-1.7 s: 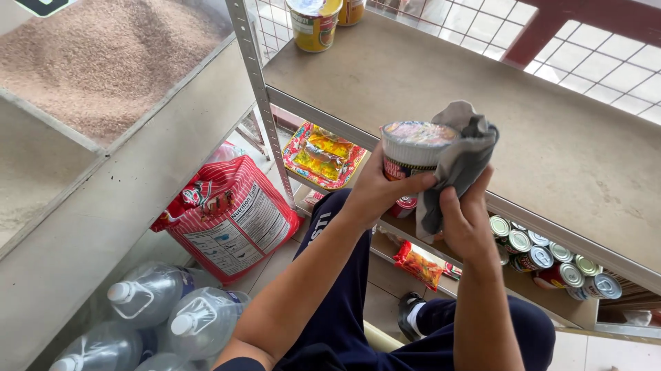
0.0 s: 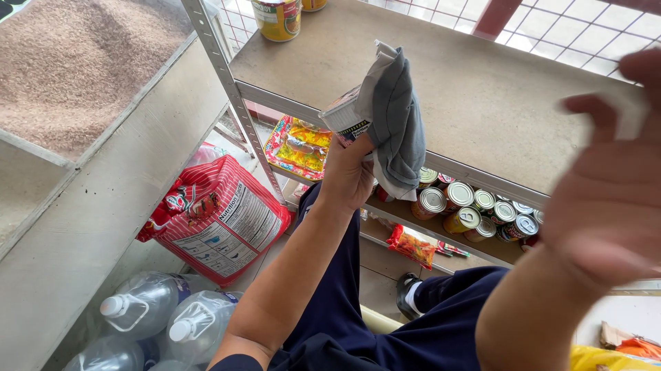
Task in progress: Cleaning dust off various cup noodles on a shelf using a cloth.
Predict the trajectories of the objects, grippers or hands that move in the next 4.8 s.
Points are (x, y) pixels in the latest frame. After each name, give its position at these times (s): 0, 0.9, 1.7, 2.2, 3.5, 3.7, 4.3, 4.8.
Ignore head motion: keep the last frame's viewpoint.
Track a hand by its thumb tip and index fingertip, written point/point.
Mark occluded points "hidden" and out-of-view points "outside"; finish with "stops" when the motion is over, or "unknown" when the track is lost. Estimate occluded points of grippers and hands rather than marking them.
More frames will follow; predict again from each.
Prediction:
white instant noodle cup with dark label: (351, 115) (372, 122) (392, 136) (401, 146) (414, 145) (410, 137) (401, 139) (400, 145)
gray cloth: (396, 122) (418, 127) (438, 140) (459, 147) (468, 140) (473, 137) (450, 147) (451, 146)
left hand: (376, 132)/(370, 112) (384, 124)/(389, 123) (390, 152)/(393, 137) (377, 141)/(392, 133) (392, 145)/(408, 130) (384, 133)/(393, 125) (386, 139)/(383, 131) (399, 154)/(395, 124)
right hand: (543, 223)/(655, 116) (407, 156)/(441, 97) (432, 167)/(462, 116) (434, 152)/(454, 126) (442, 153)/(459, 125) (437, 153)/(460, 129) (443, 183)/(445, 128) (427, 158)/(449, 125)

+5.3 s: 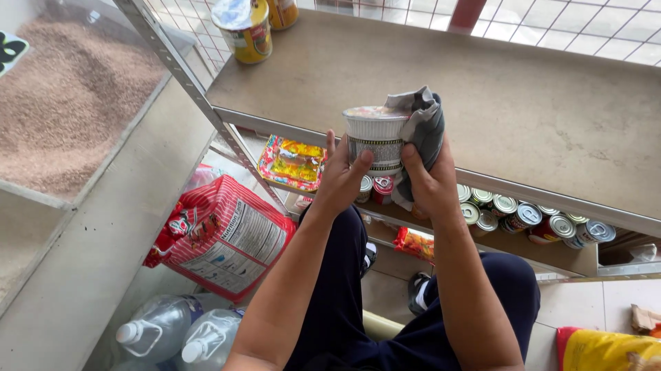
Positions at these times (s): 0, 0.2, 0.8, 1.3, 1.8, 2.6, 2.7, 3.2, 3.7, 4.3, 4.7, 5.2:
white instant noodle cup with dark label: (375, 139) (374, 139) (371, 122) (381, 119) (388, 127) (399, 129) (392, 129) (388, 125) (385, 121) (391, 135) (383, 137) (388, 152)
gray cloth: (422, 134) (421, 134) (412, 133) (426, 130) (436, 134) (437, 143) (428, 147) (423, 150) (421, 137) (436, 138) (429, 138) (439, 137)
left hand: (374, 151)/(369, 123) (373, 151)/(371, 125) (372, 133)/(371, 124) (387, 122)/(374, 112) (391, 143)/(380, 123) (374, 126)/(385, 127) (383, 133)/(388, 135) (389, 134)/(382, 123) (382, 134)/(379, 119) (387, 153)/(386, 131) (385, 158)/(382, 125) (368, 157)/(376, 128)
right hand: (402, 145)/(406, 127) (405, 146)/(413, 119) (402, 149)/(424, 99) (399, 144)/(421, 114) (418, 155)/(437, 120) (413, 165)/(409, 155) (405, 162)/(407, 146) (411, 140)/(425, 126) (401, 152)/(430, 114) (417, 152)/(451, 118) (406, 150)/(433, 117) (422, 162)/(427, 133)

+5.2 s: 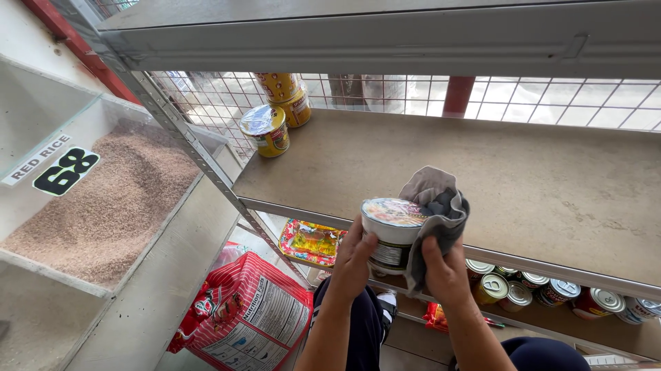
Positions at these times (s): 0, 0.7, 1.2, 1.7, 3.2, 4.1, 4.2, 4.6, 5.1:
white instant noodle cup with dark label: (391, 232) (384, 235) (381, 236) (385, 228) (361, 225) (363, 235) (359, 232) (352, 246) (359, 241)
gray cloth: (438, 216) (434, 221) (431, 222) (432, 217) (395, 237) (424, 218) (437, 210) (376, 231) (405, 230)
left hand: (372, 238)/(380, 210) (382, 246)/(378, 219) (352, 231)/(374, 216) (375, 236)/(373, 211) (339, 217)/(346, 204) (387, 279)/(349, 214) (384, 274)/(337, 210) (384, 271)/(352, 209) (382, 271)/(348, 210)
right hand: (424, 241)/(427, 212) (412, 239)/(421, 214) (413, 242)/(424, 214) (396, 245)/(404, 241) (378, 274)/(396, 199) (418, 219)/(408, 233) (438, 215)/(442, 203) (380, 253)/(374, 214) (412, 255)/(392, 220)

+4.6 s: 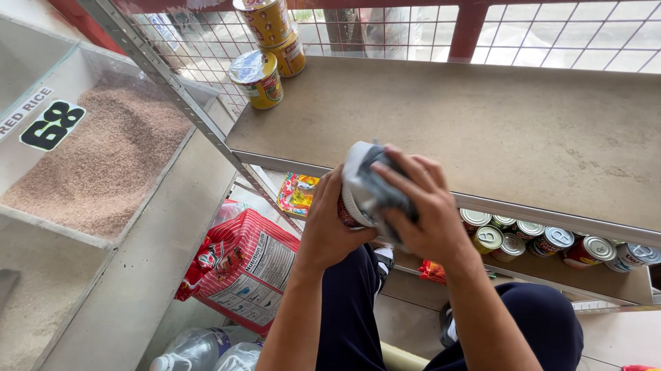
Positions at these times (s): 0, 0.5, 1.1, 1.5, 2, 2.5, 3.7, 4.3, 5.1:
white instant noodle cup with dark label: (353, 201) (360, 196) (354, 188) (363, 189) (370, 198) (373, 206) (374, 209) (373, 195) (383, 195)
gray cloth: (378, 185) (408, 184) (393, 209) (399, 224) (416, 200) (413, 198) (409, 197) (428, 214) (428, 201)
left hand: (385, 226)/(354, 163) (383, 226)/(349, 164) (378, 218)/(353, 158) (380, 218)/(357, 158) (387, 223)/(370, 159) (397, 229)/(381, 166) (396, 227)/(373, 165) (391, 223)/(366, 164) (394, 219)/(384, 157)
right hand: (381, 208)/(376, 168) (414, 210)/(395, 174) (407, 225)/(381, 204) (412, 231)/(386, 217) (418, 219)/(402, 191) (408, 218)/(397, 188) (406, 212)/(394, 189) (425, 196)/(424, 219) (435, 195)/(417, 183)

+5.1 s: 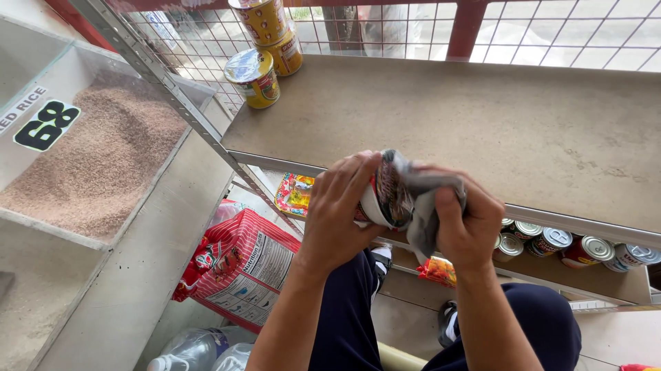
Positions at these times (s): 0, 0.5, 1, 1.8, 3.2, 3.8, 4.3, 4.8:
white instant noodle cup with dark label: (380, 194) (381, 202) (374, 190) (372, 192) (344, 167) (382, 190) (375, 191) (376, 192)
gray cloth: (426, 201) (417, 192) (409, 229) (411, 228) (380, 203) (428, 192) (414, 211) (426, 199)
left hand: (392, 219)/(381, 156) (393, 224)/(387, 160) (384, 220)/(378, 159) (380, 225)/(376, 159) (316, 180)/(350, 171) (400, 220)/(350, 172) (392, 213)/(362, 177) (391, 226)/(344, 174)
right hand: (432, 194)/(415, 182) (409, 190)/(404, 177) (399, 220)/(396, 220) (396, 216)/(396, 215) (367, 241)/(355, 208) (440, 185)/(424, 152) (365, 235)/(406, 192) (476, 164)/(415, 155)

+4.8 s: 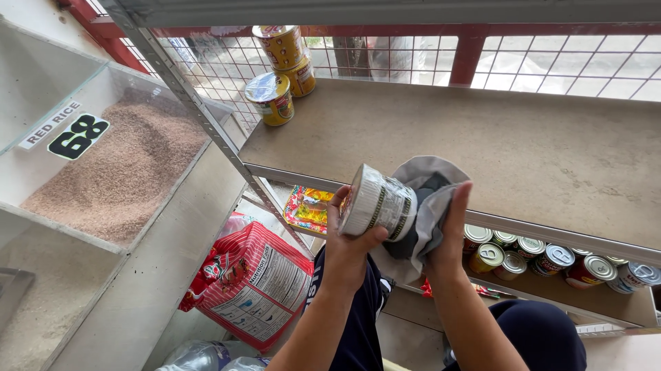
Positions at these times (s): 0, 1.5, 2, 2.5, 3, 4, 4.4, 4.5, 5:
white instant noodle cup with dark label: (379, 205) (376, 208) (367, 215) (365, 209) (360, 206) (364, 208) (358, 202) (362, 201) (364, 206)
gray cloth: (427, 211) (410, 200) (402, 209) (404, 212) (403, 210) (409, 207) (401, 209) (404, 205) (407, 203)
left hand: (393, 236)/(349, 188) (399, 246)/(346, 179) (389, 247)/(354, 182) (376, 246)/(328, 186) (374, 248)/(328, 188) (382, 246)/(340, 187) (373, 237)/(331, 185) (372, 235)/(334, 183) (367, 237)/(338, 183)
right hand: (472, 179)/(416, 171) (422, 190)/(408, 185) (392, 217)/(395, 192) (387, 222)/(409, 180) (389, 224)/(410, 182) (393, 220)/(401, 191) (381, 236)/(395, 184) (384, 236)/(401, 182) (380, 252)/(411, 181)

